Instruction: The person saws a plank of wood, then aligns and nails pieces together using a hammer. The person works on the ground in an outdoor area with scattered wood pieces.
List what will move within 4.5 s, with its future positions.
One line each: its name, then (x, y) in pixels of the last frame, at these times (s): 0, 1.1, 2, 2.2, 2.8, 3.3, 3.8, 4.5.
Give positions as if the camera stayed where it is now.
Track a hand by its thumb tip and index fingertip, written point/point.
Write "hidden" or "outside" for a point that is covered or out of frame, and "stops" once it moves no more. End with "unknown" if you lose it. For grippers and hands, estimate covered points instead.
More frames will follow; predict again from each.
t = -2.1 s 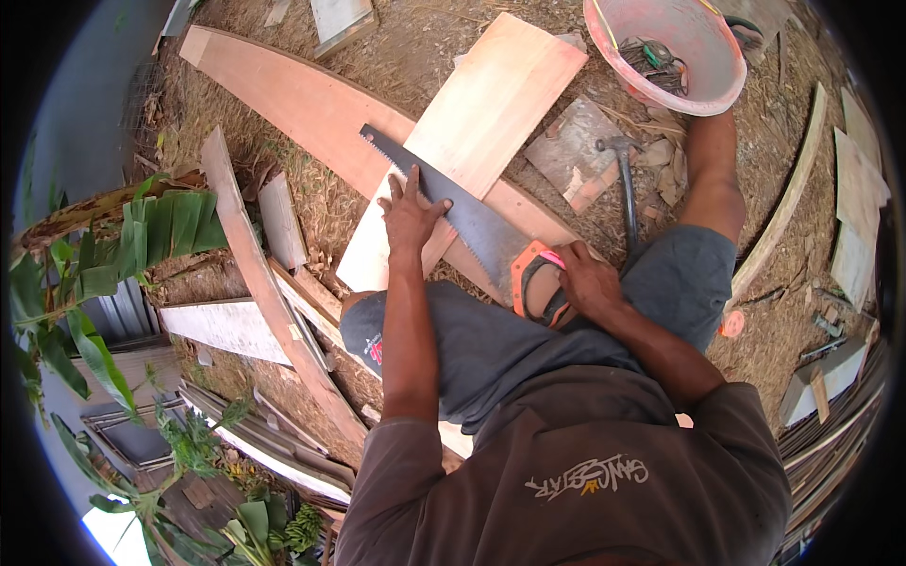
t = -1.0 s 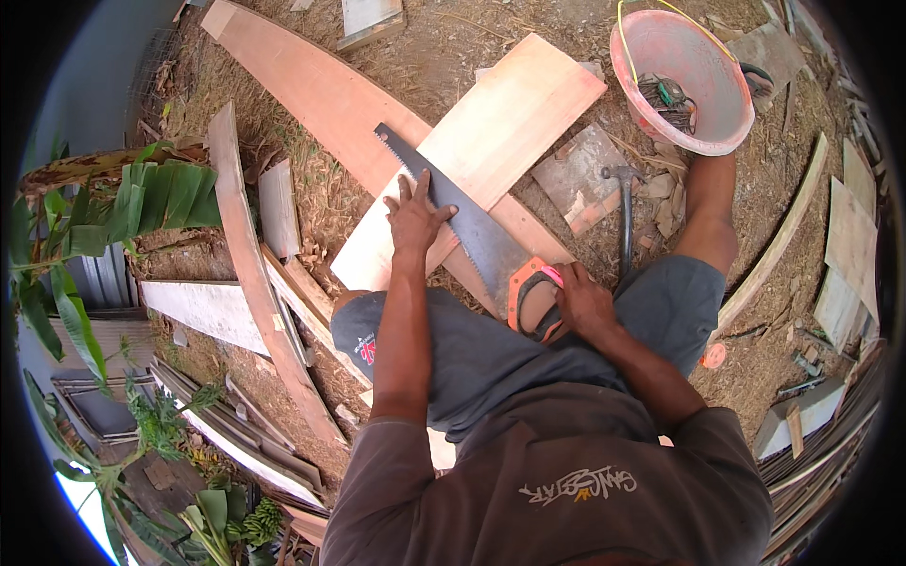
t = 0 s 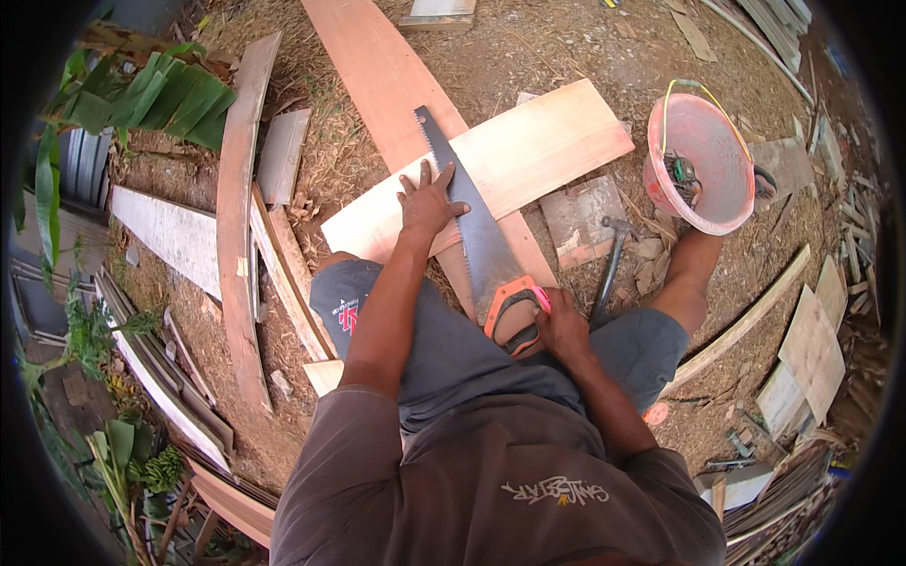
hand saw with orange handle: (481, 241) (490, 237) (486, 236) (485, 235) (481, 239) (477, 242) (482, 237) (634, 219)
pink marker pen: (542, 300) (523, 188) (471, 153) (483, 153) (532, 210) (598, 259) (584, 293) (584, 293)
right hand: (540, 311)/(547, 292) (504, 181)/(504, 190) (465, 154)/(461, 143) (475, 158)/(471, 153) (518, 213)/(515, 211) (597, 282)/(603, 280) (539, 308)/(561, 284) (670, 336)/(682, 272)

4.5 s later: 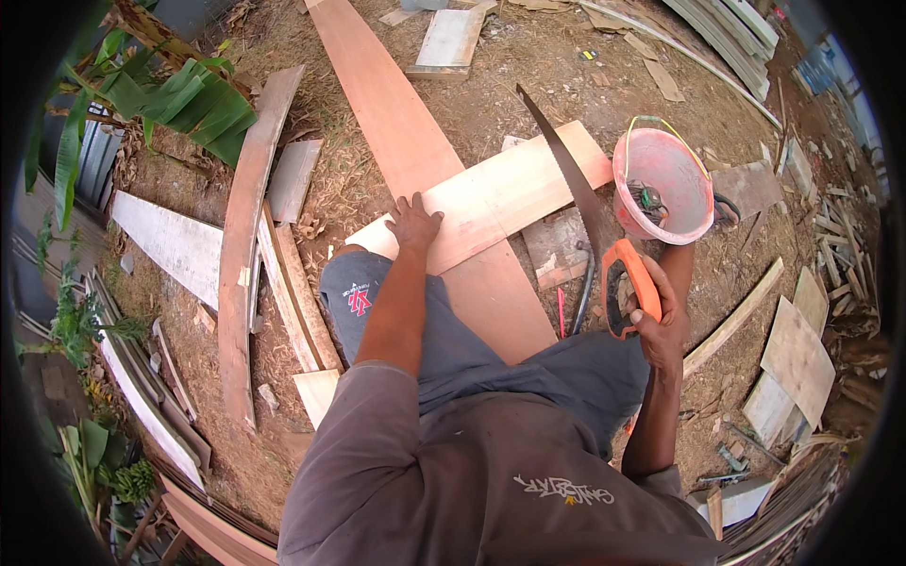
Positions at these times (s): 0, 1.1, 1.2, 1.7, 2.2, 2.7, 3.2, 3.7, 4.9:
hand saw with orange handle: (595, 219) (571, 230) (570, 227) (576, 221) (546, 207) (529, 203) (515, 198) (528, 212) (552, 240)
short pale wooden board: (470, 207) (482, 217) (481, 213) (479, 203) (475, 192) (479, 203) (476, 210) (481, 207) (491, 219)
left hand: (438, 216)/(410, 193) (476, 208)/(453, 182) (480, 211)/(454, 181) (484, 254)/(474, 198) (481, 212)/(466, 182) (460, 161)/(438, 155) (466, 158)/(427, 146) (467, 157)/(429, 145) (464, 155)/(437, 145)
right hand: (634, 312)/(641, 264) (603, 310)/(607, 305) (603, 308)/(607, 303) (606, 303)/(611, 294) (573, 285)/(579, 261) (561, 275)/(569, 246) (546, 264)/(553, 235) (563, 277)/(567, 252) (587, 308)/(590, 289)

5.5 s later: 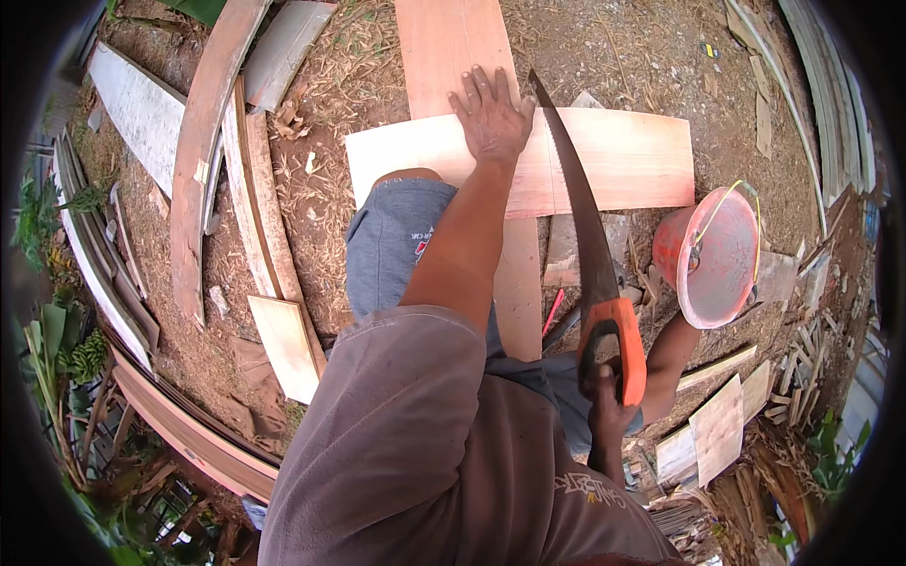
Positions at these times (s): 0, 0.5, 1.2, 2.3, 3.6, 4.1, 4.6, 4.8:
hand saw with orange handle: (592, 248) (585, 239) (595, 288) (589, 254) (584, 224) (583, 222) (577, 207) (591, 313)
right hand: (599, 348)/(600, 348) (594, 340)/(628, 293) (596, 398)/(618, 353) (597, 352)/(619, 309) (593, 330)/(613, 289) (593, 327)/(612, 286) (591, 312)/(606, 273) (592, 409)/(614, 368)

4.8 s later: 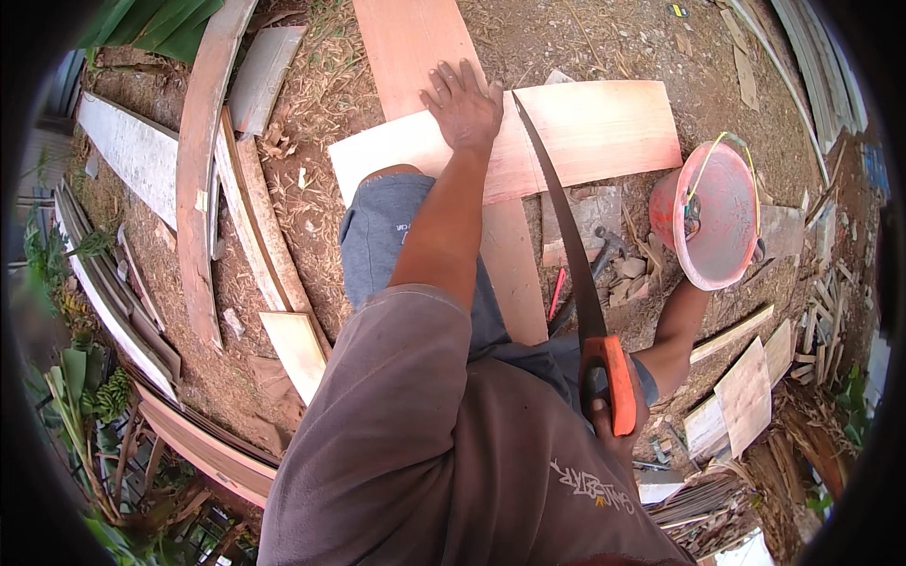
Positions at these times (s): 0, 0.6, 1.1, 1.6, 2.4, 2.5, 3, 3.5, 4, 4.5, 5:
hand saw with orange handle: (583, 283) (572, 217) (571, 214) (573, 242) (581, 264) (587, 300) (583, 302) (581, 293) (579, 270) (571, 246) (568, 225)
right hand: (597, 381)/(615, 336) (595, 321)/(609, 281) (589, 313)/(602, 264) (583, 333)/(605, 283) (588, 367)/(614, 318) (592, 397)/(618, 349) (586, 401)/(616, 353) (585, 387)/(608, 338) (582, 372)/(608, 322) (577, 349)/(603, 301) (574, 323)/(598, 276)

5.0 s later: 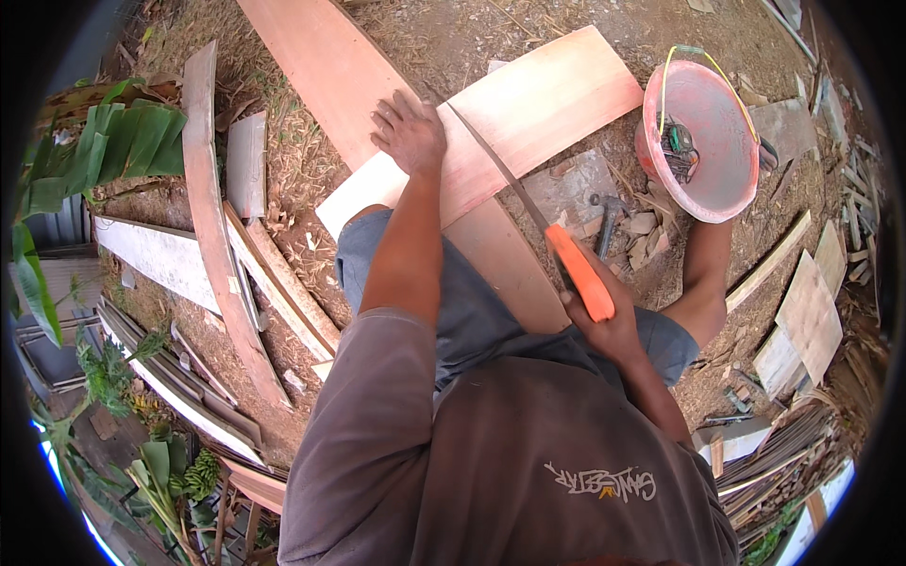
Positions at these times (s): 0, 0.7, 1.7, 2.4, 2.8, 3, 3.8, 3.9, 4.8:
hand saw with orange handle: (532, 209) (575, 283) (577, 283) (535, 212) (578, 282) (511, 175) (588, 304) (574, 273) (583, 294)
right hand: (569, 304)/(580, 249) (614, 385)/(628, 333) (616, 388)/(627, 338) (573, 290)/(576, 241) (621, 388)/(631, 337) (554, 254)/(558, 207) (617, 406)/(631, 353) (598, 366)/(611, 308) (607, 392)/(624, 336)

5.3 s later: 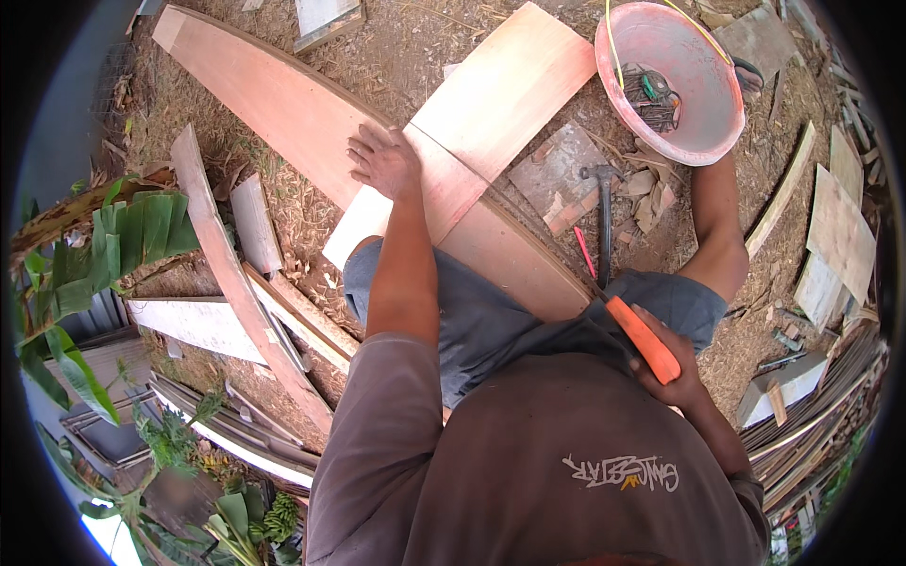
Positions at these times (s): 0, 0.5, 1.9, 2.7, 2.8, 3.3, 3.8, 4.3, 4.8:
hand saw with orange handle: (573, 266) (566, 254) (494, 195) (603, 299) (566, 256) (588, 277) (627, 240) (785, 277) (738, 253)
short pale wooden board: (436, 178) (438, 179) (439, 181) (443, 172) (436, 177) (404, 198) (413, 192) (402, 195) (289, 198)
right hand: (626, 360)/(625, 303) (621, 348)/(619, 293) (553, 281)/(549, 228) (651, 381)/(653, 332) (621, 336)/(618, 287) (647, 359)/(646, 312) (692, 339)/(688, 299) (757, 316)/(775, 306) (684, 299)/(703, 280)

